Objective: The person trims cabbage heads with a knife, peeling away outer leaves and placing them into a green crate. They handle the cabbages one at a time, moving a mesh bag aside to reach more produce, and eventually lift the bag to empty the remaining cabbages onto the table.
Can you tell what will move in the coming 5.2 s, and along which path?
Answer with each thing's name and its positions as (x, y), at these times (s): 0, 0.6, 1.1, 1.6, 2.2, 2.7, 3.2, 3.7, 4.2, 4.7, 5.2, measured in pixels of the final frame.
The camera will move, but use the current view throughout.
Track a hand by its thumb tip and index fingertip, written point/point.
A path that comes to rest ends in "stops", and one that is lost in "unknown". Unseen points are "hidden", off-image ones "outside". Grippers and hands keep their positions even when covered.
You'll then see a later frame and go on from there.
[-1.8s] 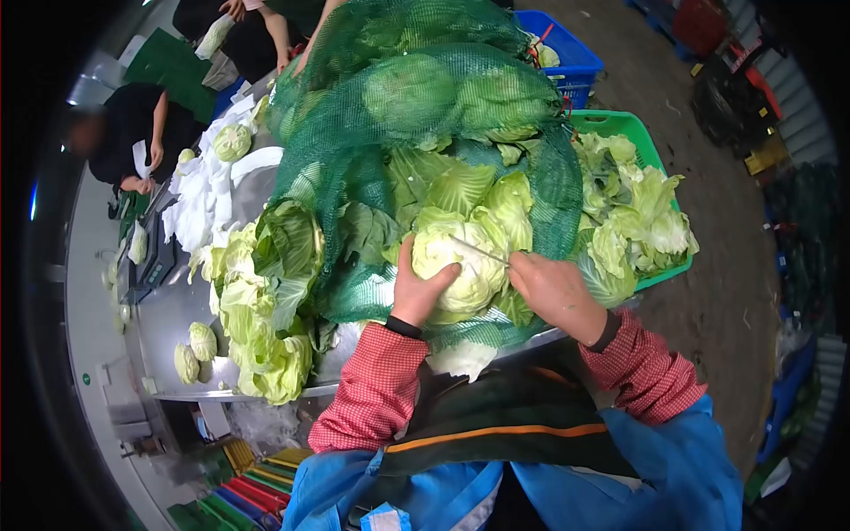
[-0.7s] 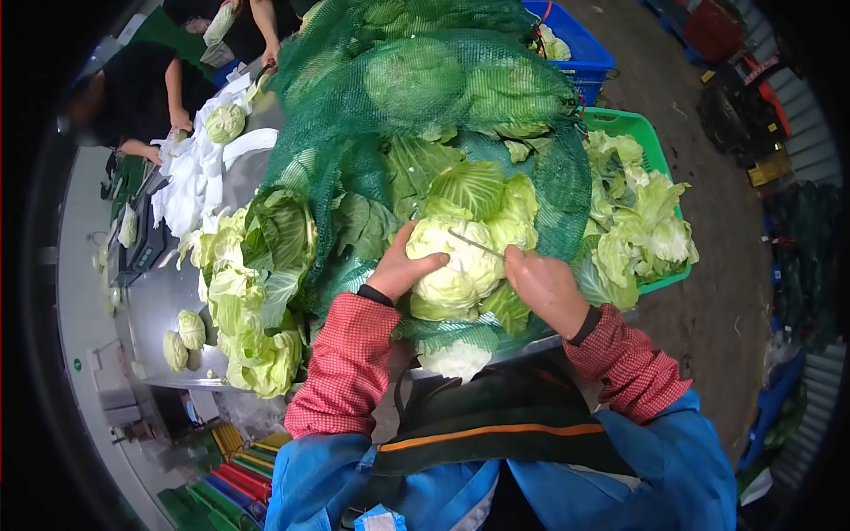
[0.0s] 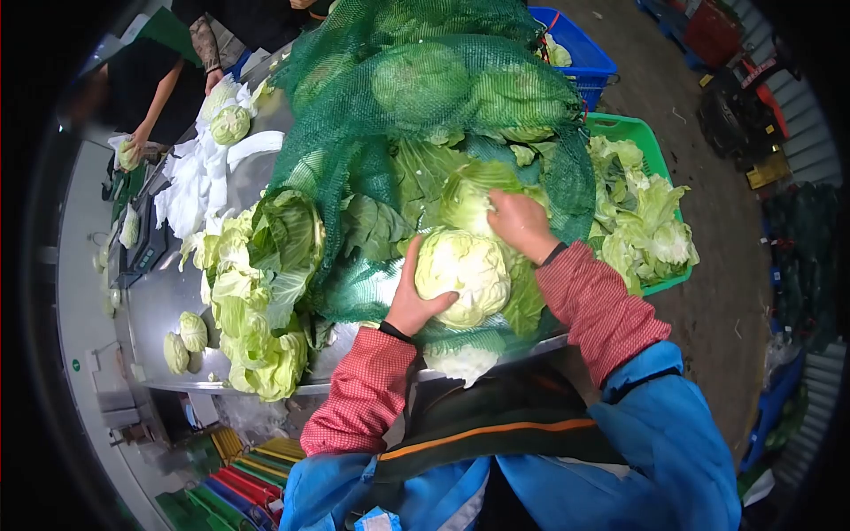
smooth pale green cabbage: (462, 277) (458, 273) (481, 248) (450, 261) (453, 256) (466, 261) (442, 251) (439, 232) (449, 266) (448, 250) (185, 253)
curved knife: (498, 227) (502, 200) (548, 188) (505, 263) (490, 256) (523, 233) (553, 213) (543, 215) (530, 249) (506, 207) (397, 212)
cupped light green cabbage leaf: (475, 199) (492, 188) stops
pale green cabbage leaf: hidden hidden hidden hidden hidden (490, 250) (522, 229) (497, 247) (502, 274) stops
left hand: (456, 295)/(423, 238) (402, 257)/(435, 235) (375, 293)/(430, 248) (441, 265)/(405, 250) (447, 256)/(405, 254) (476, 276)/(421, 249) (405, 266)/(419, 241) (392, 250)/(428, 223) (382, 250)/(437, 227) (384, 249)/(432, 233) (165, 274)/(182, 255)
right hand: (493, 215)/(495, 207) (498, 241)/(509, 229) (539, 299)/(530, 199) (514, 279)/(524, 278) (515, 279)/(522, 282) (507, 256)/(522, 245) (535, 236)/(555, 212) (521, 254)/(531, 244) (505, 271)/(522, 228) (499, 238)/(490, 224) (385, 240)/(395, 246)

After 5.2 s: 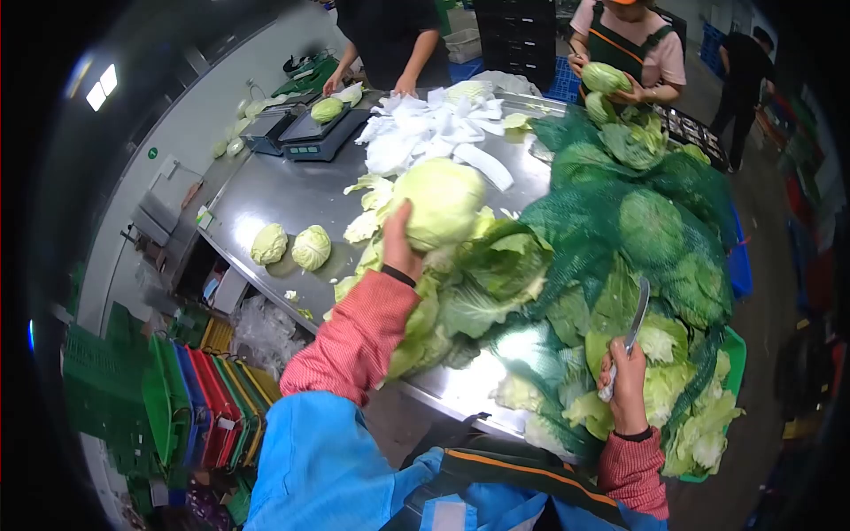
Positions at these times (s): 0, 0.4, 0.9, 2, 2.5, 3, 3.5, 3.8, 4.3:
smooth pale green cabbage: (437, 204) (348, 219) stops
large cabbage with white base: (696, 288) (696, 288) (696, 288) (674, 324) (623, 346) (582, 344) (576, 332) (582, 333) (588, 327)
curved knife: (634, 328) (613, 314) (698, 287) (738, 291) (711, 331) (638, 346) (630, 345) (631, 338) (633, 334)
left hand: (404, 201)/(417, 199) (353, 187)/(350, 189) (630, 326)/(636, 315) (701, 290)/(692, 260) (634, 313)/(624, 305) (608, 346)/(580, 298) (605, 311)/(579, 288) (616, 312)/(582, 284) (628, 301)/(593, 279)
right hand: (614, 339)/(613, 347) (591, 328)/(592, 333) (687, 305)/(686, 314) (732, 304)/(720, 300) (697, 351)/(711, 336) (628, 369)/(625, 362) (627, 370)/(632, 367) (633, 362)/(637, 356) (636, 359)/(640, 352)

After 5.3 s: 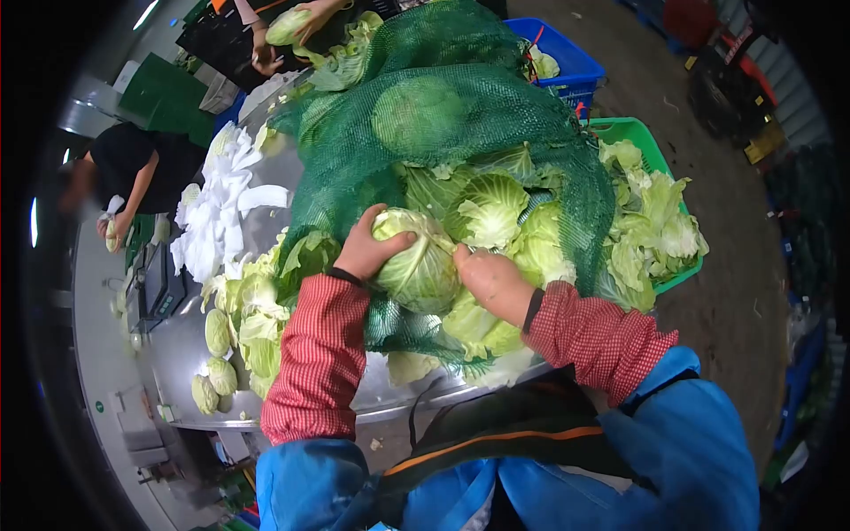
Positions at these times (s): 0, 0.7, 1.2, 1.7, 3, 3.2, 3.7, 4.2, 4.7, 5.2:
large cabbage with white base: (416, 260) (412, 266) (421, 274) (430, 271) (435, 308) (447, 336) (404, 329) (420, 318) (426, 316) (407, 305)
curved knife: (449, 247) (460, 256) (503, 245) hidden (501, 161) (480, 262) (473, 255) (497, 243) (424, 252) (449, 282)
cabbage stem end with outer leaves: hidden hidden hidden hidden (485, 139) (471, 172) stops
left hand: (412, 234)/(387, 208) (393, 261)/(374, 220) (405, 272)/(385, 233) (430, 277)/(384, 224) (426, 279)/(402, 250) (444, 323)/(421, 292) (370, 317)/(378, 298) (384, 315)/(387, 306) (403, 324)/(381, 306) (382, 323)/(372, 318)
right hand: (473, 268)/(471, 256) (474, 266)/(469, 258) (520, 299)/(531, 268) (447, 244)/(451, 223) (488, 189)/(519, 176) (478, 298)/(496, 280) (489, 286)/(494, 278) (496, 278)/(503, 276) (449, 264)/(449, 254) (465, 302)/(475, 296)

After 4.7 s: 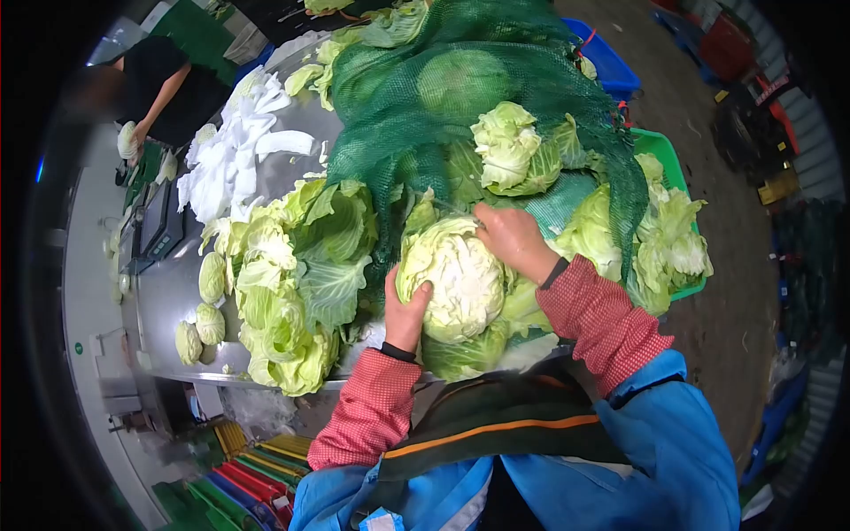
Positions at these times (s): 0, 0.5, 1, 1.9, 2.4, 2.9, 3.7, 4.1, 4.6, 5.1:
large cabbage with white base: (452, 280) (434, 266) (452, 260) (432, 243) (456, 255) (469, 254) (473, 256) (473, 259) (425, 230) (438, 242)
curved knife: (461, 215) (485, 246) (525, 219) (554, 179) (532, 208) (507, 242) (477, 203) (498, 182) (527, 153) (555, 198)
whitish cabbage leaf: hidden hidden hidden hidden hidden hidden hidden (501, 202) (511, 221) (521, 246)
left hand: (428, 284)/(403, 265) (408, 279)/(393, 276) (436, 272)/(405, 270) (379, 263)/(397, 238) (429, 256)/(406, 226) (462, 250)/(418, 233) (465, 254)/(418, 231) (466, 276)/(420, 242) (388, 258)/(396, 232) (395, 262)/(408, 235)
right hand: (484, 230)/(484, 221) (499, 269)/(509, 265) (529, 253)/(538, 253) (544, 200)/(556, 184) (508, 213)/(506, 211) (534, 261)/(539, 262) (498, 229)/(508, 205) (509, 197)/(516, 189) (515, 199)/(534, 173) (539, 243)/(540, 223)

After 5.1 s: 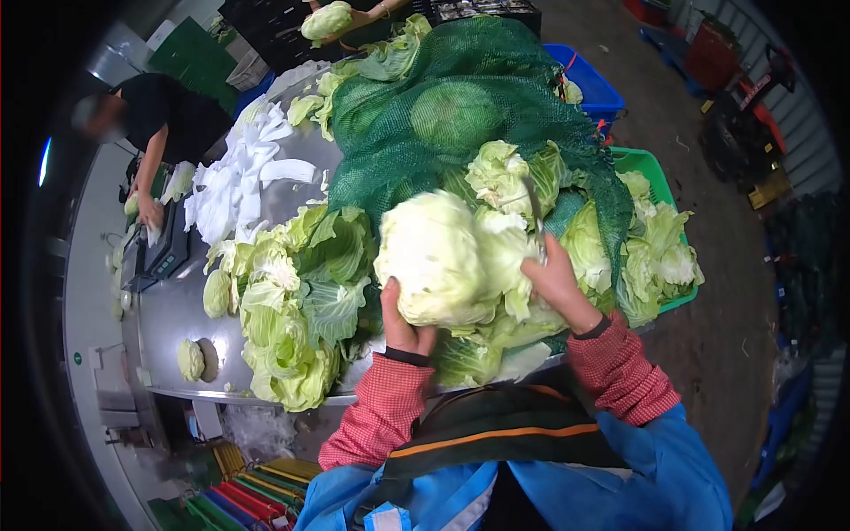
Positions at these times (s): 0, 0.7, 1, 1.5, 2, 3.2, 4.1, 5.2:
large cabbage with white base: (430, 260) (470, 274) (450, 237) (443, 251) (455, 252) (436, 237) (460, 265) (473, 270)
curved knife: (537, 216) (465, 201) (512, 217) (511, 241) (518, 250) (524, 191) (497, 266) (492, 212)
whitish cabbage leaf: (505, 260) (535, 303) (535, 303) (535, 303) (535, 303) (535, 303) hidden hidden
whitish cabbage leaf: hidden hidden hidden hidden hidden (505, 227) (495, 202) (495, 202)
left hand: (392, 278)/(404, 255) (430, 250)/(439, 223) (409, 254)/(402, 231) (415, 256)/(409, 248) (437, 257)/(408, 259) (391, 259)/(425, 235) (441, 255)/(430, 249) (464, 266)/(430, 258)
right hand: (523, 258)/(524, 241) (503, 201)/(473, 224) (506, 237)/(508, 226) (520, 264)/(531, 261) (531, 262)/(538, 264) (526, 223)/(536, 213) (524, 289)/(531, 290) (510, 244)/(521, 233)

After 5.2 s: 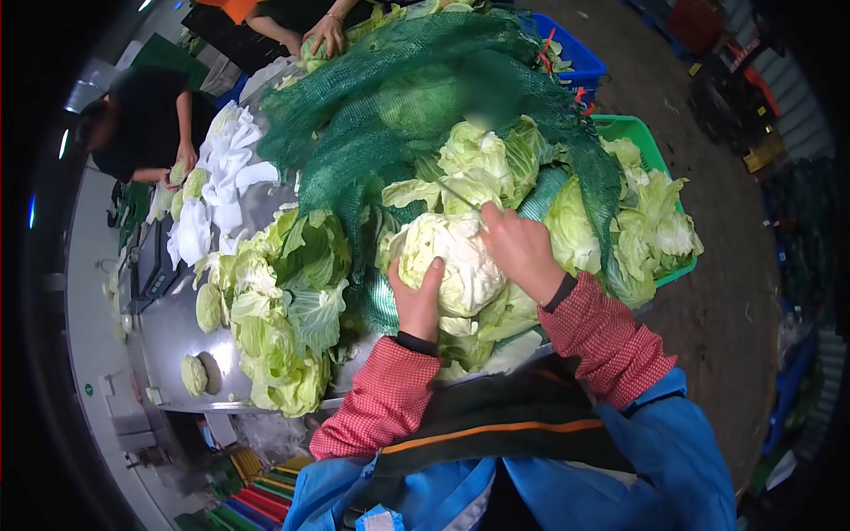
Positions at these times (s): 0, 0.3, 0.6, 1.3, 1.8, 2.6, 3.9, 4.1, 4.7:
large cabbage with white base: (449, 264) (451, 266) (417, 262) (453, 294) (426, 238) (440, 249) (464, 270) (470, 271) (426, 254)
curved knife: (464, 200) (505, 180) (531, 207) (491, 182) (518, 198) (497, 193) (484, 215) (491, 211) (515, 194)
whitish cabbage leaf: hidden (488, 214) (499, 241) (526, 321) (526, 321) hidden hidden hidden hidden
left hand: (438, 262)/(404, 254) (424, 269)/(412, 252) (365, 274)/(395, 249) (406, 299)/(412, 256) (373, 260)/(402, 231) (379, 261)/(383, 231) (453, 259)/(423, 252) (462, 267)/(424, 259) (378, 273)/(402, 241)
right hand: (486, 233)/(498, 220) (509, 217)/(517, 203) (523, 218)/(532, 202) (498, 207)/(515, 200) (508, 249)/(529, 220) (487, 242)/(489, 224) (504, 250)/(517, 238) (508, 236)/(515, 224) (492, 241)/(528, 202)

